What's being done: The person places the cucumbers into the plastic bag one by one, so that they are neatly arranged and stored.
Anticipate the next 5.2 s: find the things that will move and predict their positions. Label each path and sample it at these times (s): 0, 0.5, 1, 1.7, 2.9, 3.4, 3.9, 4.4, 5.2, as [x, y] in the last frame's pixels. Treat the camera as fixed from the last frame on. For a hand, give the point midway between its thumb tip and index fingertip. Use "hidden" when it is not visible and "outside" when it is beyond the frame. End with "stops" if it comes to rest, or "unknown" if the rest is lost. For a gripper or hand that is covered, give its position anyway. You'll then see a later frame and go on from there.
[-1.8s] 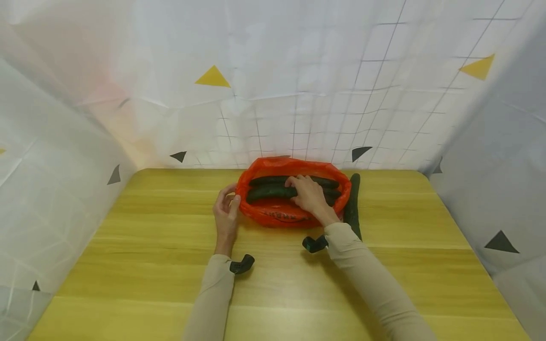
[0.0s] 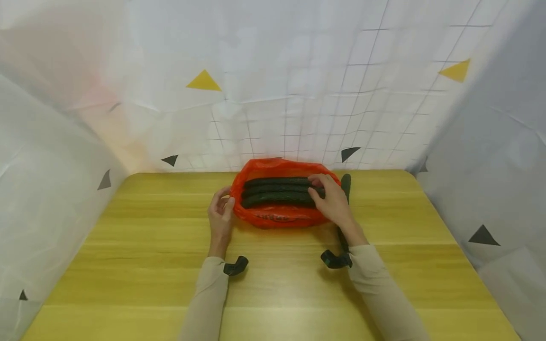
long straight dark green cucumber: [346, 201] [346, 201] [346, 201] [346, 215] [350, 213] [355, 208] [356, 201] [360, 188] [377, 164]
right hand: [314, 184] [347, 183] [353, 194] [350, 199] [355, 198] [360, 192] [362, 185] [368, 176] [386, 161]

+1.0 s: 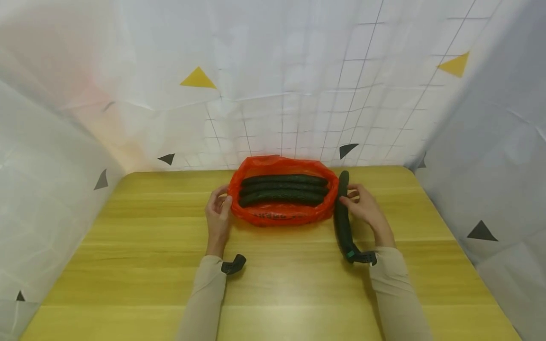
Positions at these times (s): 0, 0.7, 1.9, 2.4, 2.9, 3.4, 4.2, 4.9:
long straight dark green cucumber: [342, 215] [341, 215] [345, 212] [350, 207] [350, 200] [354, 188] [369, 163] [358, 162]
right hand: [351, 192] [348, 196] [353, 195] [358, 189] [360, 182] [366, 173] [384, 158] [369, 162]

